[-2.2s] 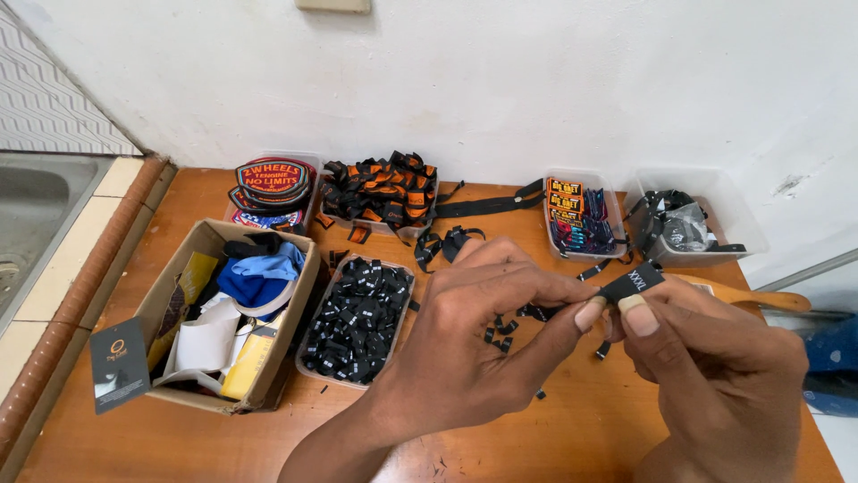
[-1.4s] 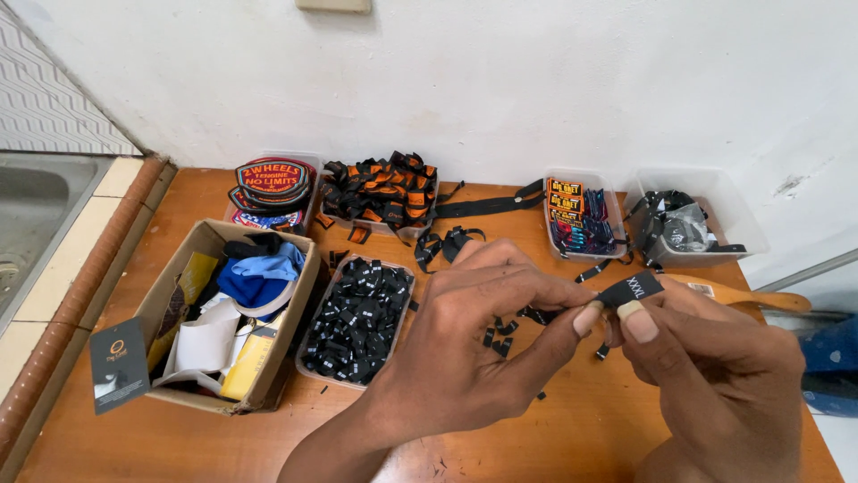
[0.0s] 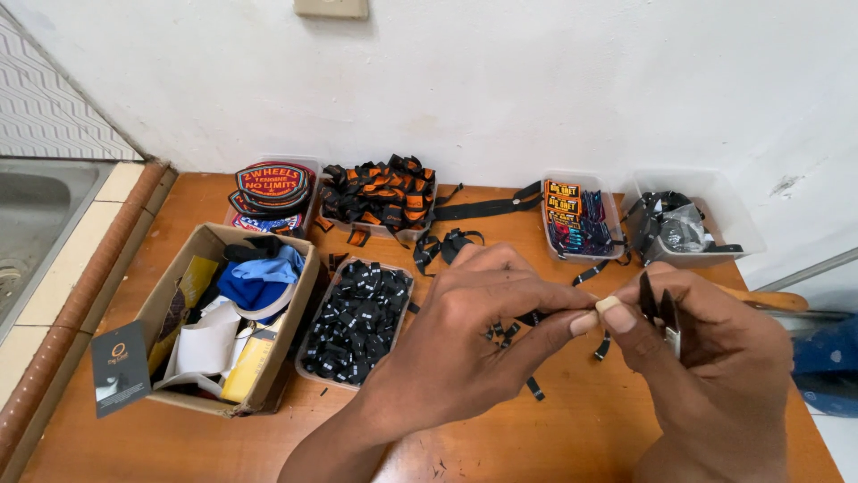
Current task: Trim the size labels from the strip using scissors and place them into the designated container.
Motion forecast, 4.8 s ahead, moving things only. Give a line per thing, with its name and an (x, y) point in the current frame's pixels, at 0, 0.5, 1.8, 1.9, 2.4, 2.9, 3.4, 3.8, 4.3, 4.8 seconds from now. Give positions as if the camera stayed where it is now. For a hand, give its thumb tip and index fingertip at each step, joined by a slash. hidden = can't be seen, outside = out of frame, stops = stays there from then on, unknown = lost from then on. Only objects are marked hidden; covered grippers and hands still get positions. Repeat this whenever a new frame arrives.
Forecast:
black XXXL size label strip: (598, 310) (611, 305) (598, 279) (599, 282) (603, 282) (605, 283) (605, 284) (602, 283) (608, 286) (596, 290)
thread snip scissors with black blades: (661, 311) (709, 295) (609, 312) (607, 312) stops
left hand: (585, 325)/(596, 306) (585, 326)/(589, 315) (575, 307)/(578, 298) (578, 308)/(576, 301) (579, 309)/(578, 301) (579, 311)/(581, 302) (580, 309)/(583, 300) (578, 307)/(585, 301) (580, 310)/(580, 302) (580, 313)/(581, 309)
right hand: (612, 302)/(620, 310) (663, 281)/(664, 290) (632, 297)/(606, 340) (628, 295)/(616, 350) (630, 293)/(604, 345) (626, 290)/(608, 354) (625, 290)/(603, 347) (626, 291)/(611, 353) (622, 289)/(611, 355) (620, 293)/(617, 362)

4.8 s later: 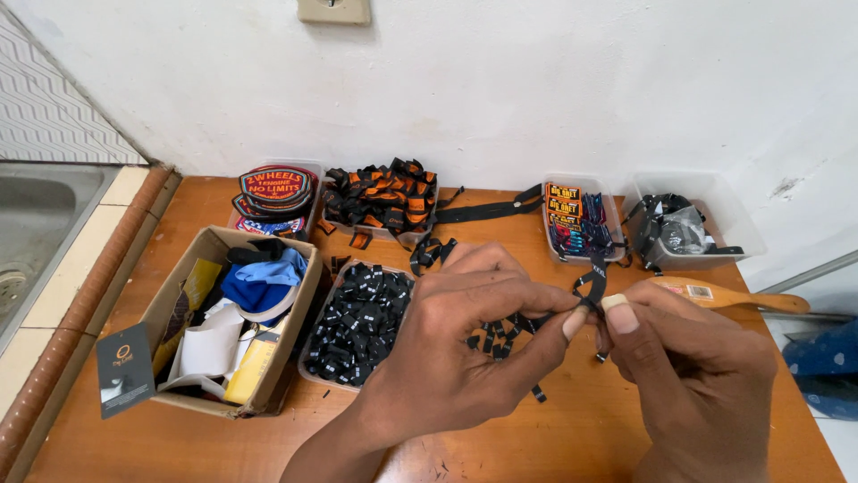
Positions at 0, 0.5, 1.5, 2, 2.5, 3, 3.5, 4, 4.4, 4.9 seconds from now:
black XXXL size label strip: (594, 294) (592, 305) (580, 297) (571, 284) (579, 276) (584, 282) (584, 287) (588, 296) (591, 304) (606, 302)
thread snip scissors with black blades: (601, 318) (642, 301) (678, 304) (607, 304) (602, 295) (602, 299) (602, 303) (633, 297) (650, 305) (702, 291)
left hand: (577, 317)/(579, 312) (584, 323)/(584, 311) (571, 311)/(568, 306) (563, 300)/(562, 292) (567, 295)/(569, 284) (572, 299)/(574, 285) (570, 303)/(575, 295) (576, 313)/(582, 303) (576, 320)/(585, 305) (580, 326)/(586, 318)
right hand: (618, 296)/(616, 366) (656, 314)/(618, 295) (636, 286)/(653, 339) (628, 299)/(599, 274) (619, 286)/(596, 272) (618, 282)/(594, 311) (617, 290)/(605, 327) (620, 307)/(621, 284) (606, 294)/(620, 324) (660, 275)/(654, 291)

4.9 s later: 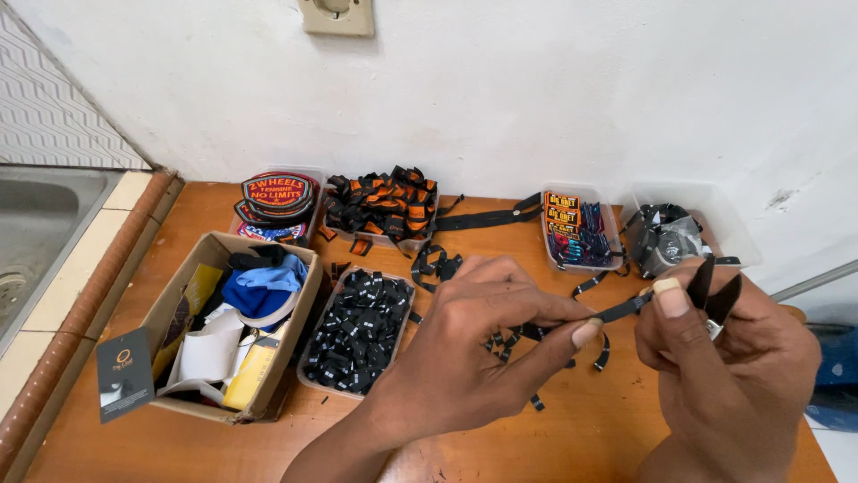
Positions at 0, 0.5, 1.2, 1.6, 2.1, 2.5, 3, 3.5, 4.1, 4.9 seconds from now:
black XXXL size label strip: (615, 311) (604, 294) stops
thread snip scissors with black blades: (711, 301) (685, 307) (612, 319) (610, 320) (606, 317) (605, 317) (606, 316) (612, 320) (615, 321) (608, 318)
left hand: (590, 336)/(595, 327) (579, 320)/(576, 311) (578, 312)/(580, 303) (585, 317)/(583, 311) (587, 323)/(587, 315) (586, 325)/(587, 316) (590, 325)/(589, 317) (591, 324)/(590, 316) (588, 319)/(584, 309) (584, 320)/(583, 312)
right hand: (669, 284)/(662, 301) (713, 291)/(652, 255) (635, 313)/(615, 349) (629, 305)/(614, 352) (626, 306)/(611, 353) (624, 308)/(617, 361) (626, 306)/(616, 362) (628, 306)/(605, 346) (635, 308)/(602, 337) (626, 305)/(603, 344)

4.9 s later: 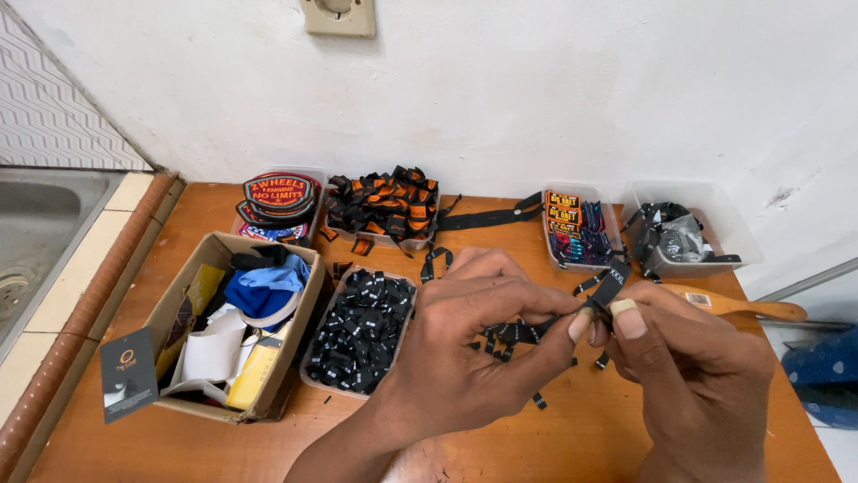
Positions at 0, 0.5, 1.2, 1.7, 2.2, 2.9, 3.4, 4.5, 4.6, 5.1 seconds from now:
black XXXL size label strip: (603, 294) (605, 296) (611, 297) (595, 294) (613, 297) (592, 311) (594, 318) (598, 297) (597, 296) (592, 292)
thread snip scissors with black blades: (605, 318) (604, 319) (608, 322) (602, 320) (607, 323) (611, 315) (651, 318) (679, 311) (665, 318) (618, 325)
left hand: (579, 321)/(578, 313) (582, 324)/(580, 316) (584, 322)/(582, 315) (583, 324)/(583, 315) (584, 322)/(585, 313) (586, 325)/(587, 316) (587, 333)/(595, 318) (576, 326)/(574, 315) (575, 323)/(574, 312) (572, 319)/(581, 305)
right hand: (622, 305)/(599, 344) (620, 308)/(600, 349) (624, 310)/(597, 336) (619, 309)/(607, 354) (622, 313)/(605, 334) (631, 311)/(612, 340) (609, 311)/(622, 330) (720, 298)/(656, 268) (719, 301)/(638, 286) (640, 321)/(607, 312)

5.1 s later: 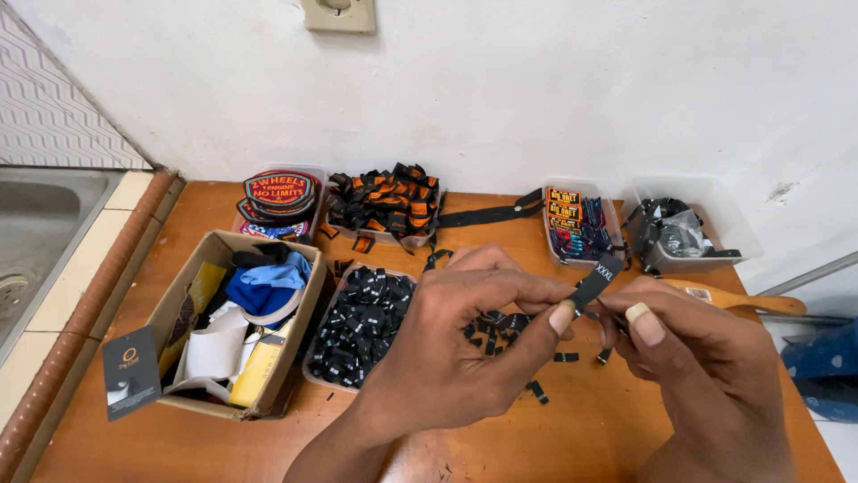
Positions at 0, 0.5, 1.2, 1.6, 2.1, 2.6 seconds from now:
thread snip scissors with black blades: (615, 319) (608, 308) (590, 310) (587, 311) (590, 311) (596, 315)
right hand: (637, 315)/(605, 307) (628, 300)/(613, 347) (606, 303)/(599, 344) (602, 305)/(606, 348) (608, 302)/(601, 340) (615, 305)/(644, 377)

